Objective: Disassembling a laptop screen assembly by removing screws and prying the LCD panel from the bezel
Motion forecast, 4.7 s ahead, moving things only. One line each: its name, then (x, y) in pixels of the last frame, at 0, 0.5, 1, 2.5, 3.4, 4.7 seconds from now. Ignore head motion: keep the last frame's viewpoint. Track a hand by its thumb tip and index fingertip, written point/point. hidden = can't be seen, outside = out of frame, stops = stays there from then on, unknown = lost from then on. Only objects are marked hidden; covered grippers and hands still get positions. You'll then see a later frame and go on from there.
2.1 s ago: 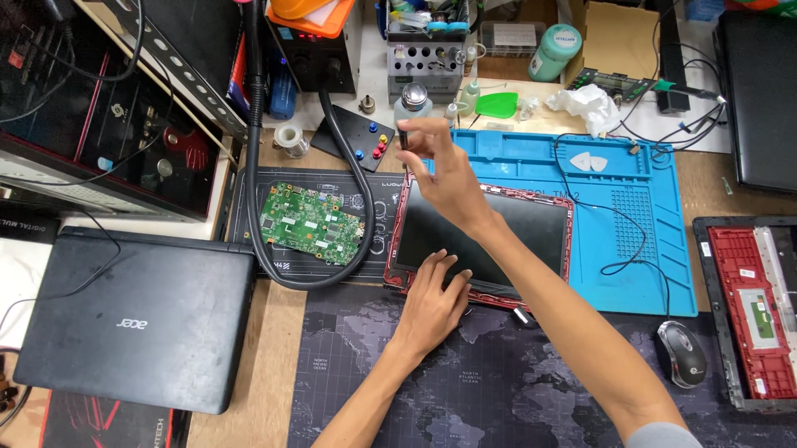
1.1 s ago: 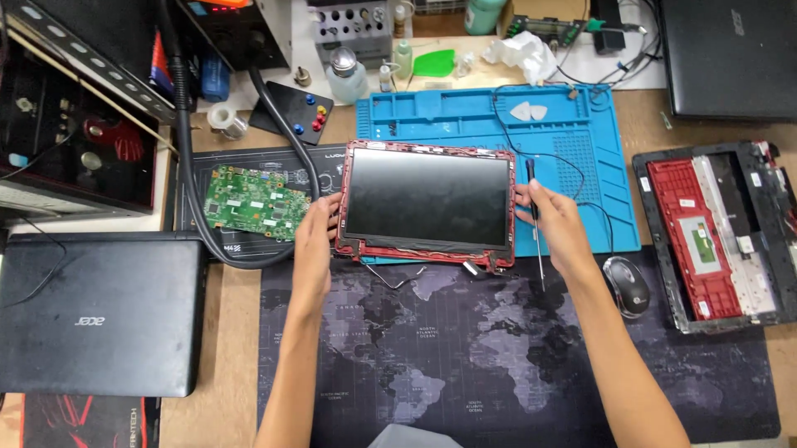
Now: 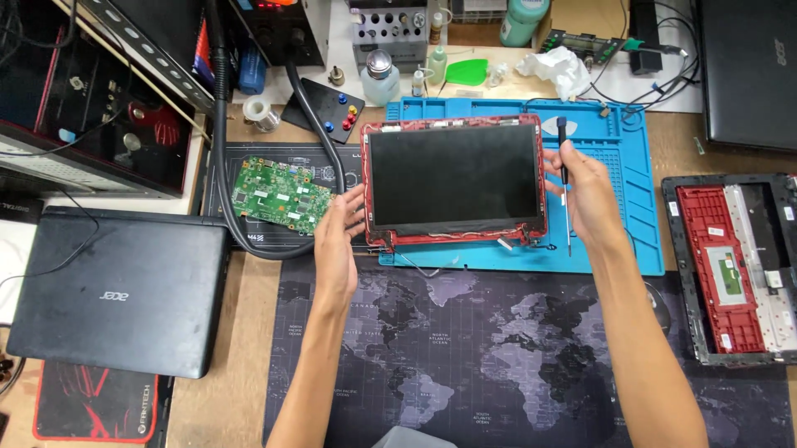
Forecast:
laptop screen assembly with red frame: (455, 178) (450, 194) stops
black screwdriver with blue cap: (565, 177) (551, 186) (557, 191) (556, 192) (575, 189) (590, 224)
left hand: (339, 197)/(360, 186) (376, 212)/(380, 198) (406, 115)/(411, 109) (403, 113)/(406, 115) (451, 201)/(441, 195) (517, 254)/(522, 230)
right hand: (564, 141)/(554, 174) (552, 157)/(542, 185) (563, 162)/(548, 188) (561, 164)/(544, 190) (602, 186)/(621, 178) (597, 225)/(632, 212)

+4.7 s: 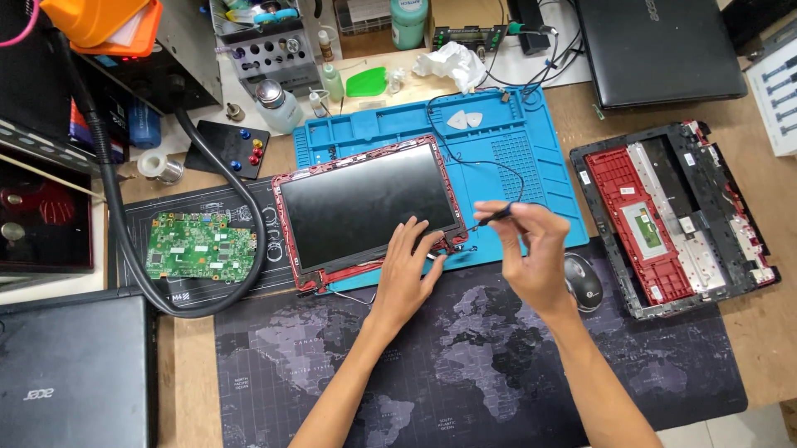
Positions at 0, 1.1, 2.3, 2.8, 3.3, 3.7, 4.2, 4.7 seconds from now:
black screwdriver with blue cap: (486, 221) (461, 226) (466, 222) (464, 227) (463, 226) (462, 223) (498, 197) (498, 193)
left hand: (443, 256)/(442, 232) (441, 259)/(440, 239) (442, 260)/(445, 237) (440, 262)/(446, 240) (440, 264)/(444, 244) stops
right hand: (495, 220)/(518, 204) (469, 222)/(480, 212) (470, 219)/(477, 215) (474, 217)/(487, 215) (465, 222)/(486, 220) (469, 220)/(480, 213) (508, 191)/(554, 160) (495, 187)/(490, 169)

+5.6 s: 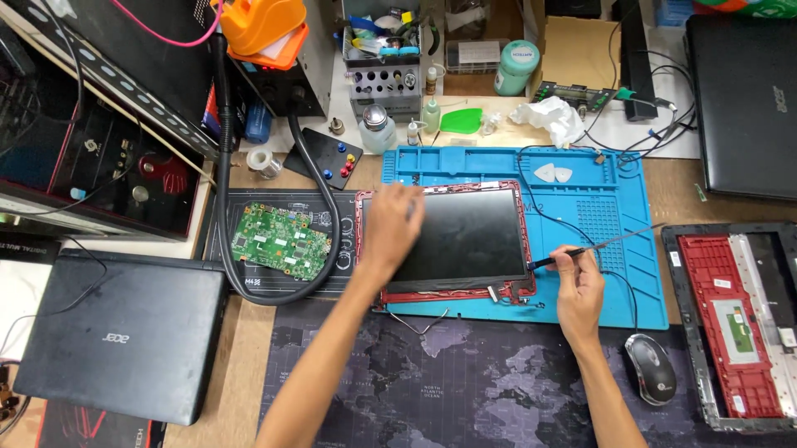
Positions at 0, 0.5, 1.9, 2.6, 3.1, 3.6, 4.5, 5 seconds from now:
black screwdriver with blue cap: (585, 250) (586, 247) (585, 249) (586, 248) (588, 247) (527, 256) (519, 258) (518, 262)
left hand: (417, 200)/(422, 195) (395, 159)/(399, 155) (399, 162)/(403, 159) (396, 158)/(400, 157) (403, 159)/(405, 156) (455, 217)/(445, 211) (463, 228)/(457, 225) (467, 233)/(464, 218)
right hand: (565, 250)/(551, 258) (565, 250)/(551, 256) (561, 251)/(549, 256) (560, 250)/(548, 256) (565, 251)/(552, 258) (530, 264)/(524, 255) (521, 268)/(517, 252) (521, 269)/(516, 256)

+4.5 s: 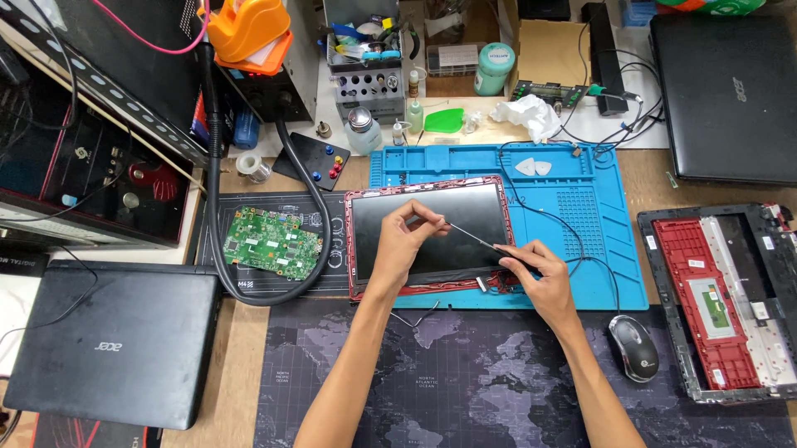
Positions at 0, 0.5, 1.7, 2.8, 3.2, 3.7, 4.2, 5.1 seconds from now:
black screwdriver with blue cap: (501, 249) (499, 253) (369, 281) (332, 284) (331, 292) (321, 299) (325, 297) (459, 279)
left hand: (445, 222)/(439, 219) (449, 226)/(446, 212) (327, 298)/(335, 285) (331, 304)/(343, 285) (331, 304)/(342, 288) (330, 304)/(341, 291) (329, 305)/(345, 290) (364, 222)/(373, 218)
right hand: (503, 258)/(499, 243) (503, 259)/(497, 247) (373, 280)/(387, 264) (325, 297)/(317, 293) (328, 309)/(330, 303) (324, 300)/(317, 298) (329, 304)/(322, 301) (457, 266)/(462, 234)

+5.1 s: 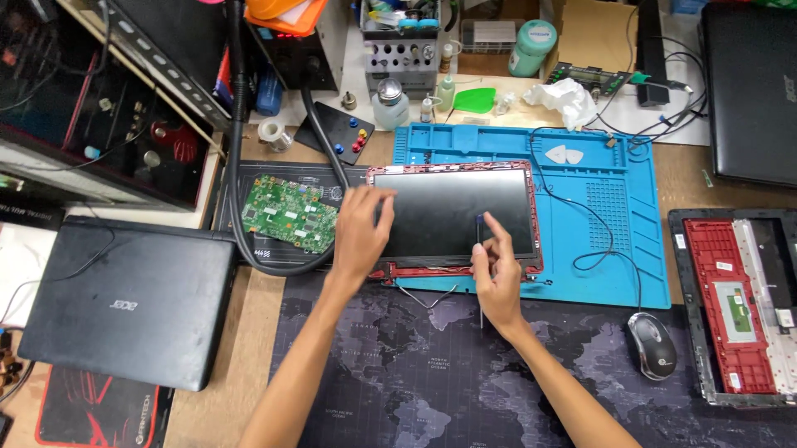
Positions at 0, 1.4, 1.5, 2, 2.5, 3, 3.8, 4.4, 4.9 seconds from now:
black screwdriver with blue cap: (481, 264) (481, 264) (480, 264) (477, 266) (476, 263) (477, 264) (515, 241) (535, 237) (543, 237)
left hand: (389, 198)/(398, 195) (454, 181)/(449, 180) (457, 208)/(451, 206) (420, 138)/(423, 135) (405, 132)/(411, 132) (409, 135)/(412, 132) (435, 219)/(432, 216) (442, 228)/(436, 221) (450, 227)/(446, 222)
right hand: (480, 250)/(487, 218) (479, 251)/(482, 223) (478, 250)/(482, 223) (474, 251)/(478, 224) (473, 251)/(475, 222) (475, 252)/(477, 223) (536, 231)/(544, 218) (561, 239)/(581, 236) (572, 240)/(592, 239)

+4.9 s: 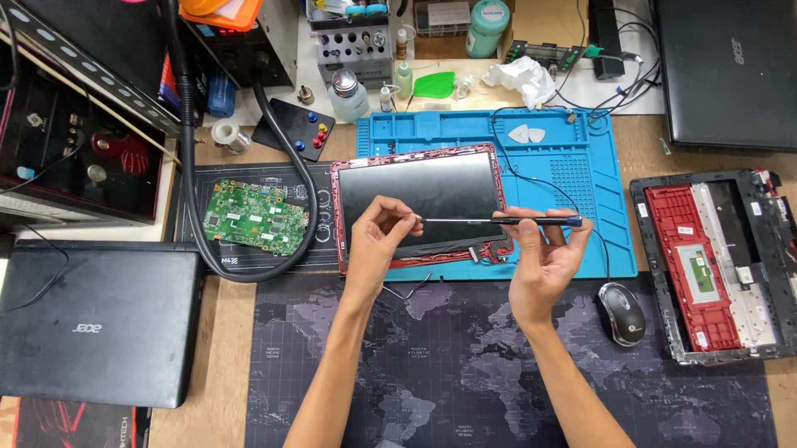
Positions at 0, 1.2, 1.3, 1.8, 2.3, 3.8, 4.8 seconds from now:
black screwdriver with blue cap: (504, 220) (551, 221) (551, 222) (553, 220) (550, 219) (541, 214) (509, 191)
left hand: (414, 218)/(409, 213) (485, 250)/(489, 229) (486, 251)/(488, 231) (484, 255)/(483, 246) (484, 260)/(480, 259) (491, 280)/(500, 268) (383, 219)/(388, 209)
right hand: (532, 221)/(551, 217) (559, 220)/(581, 209) (560, 221)/(580, 209) (546, 219)/(583, 208) (539, 220)/(577, 211) (559, 200)/(564, 194) (516, 184)/(529, 165)

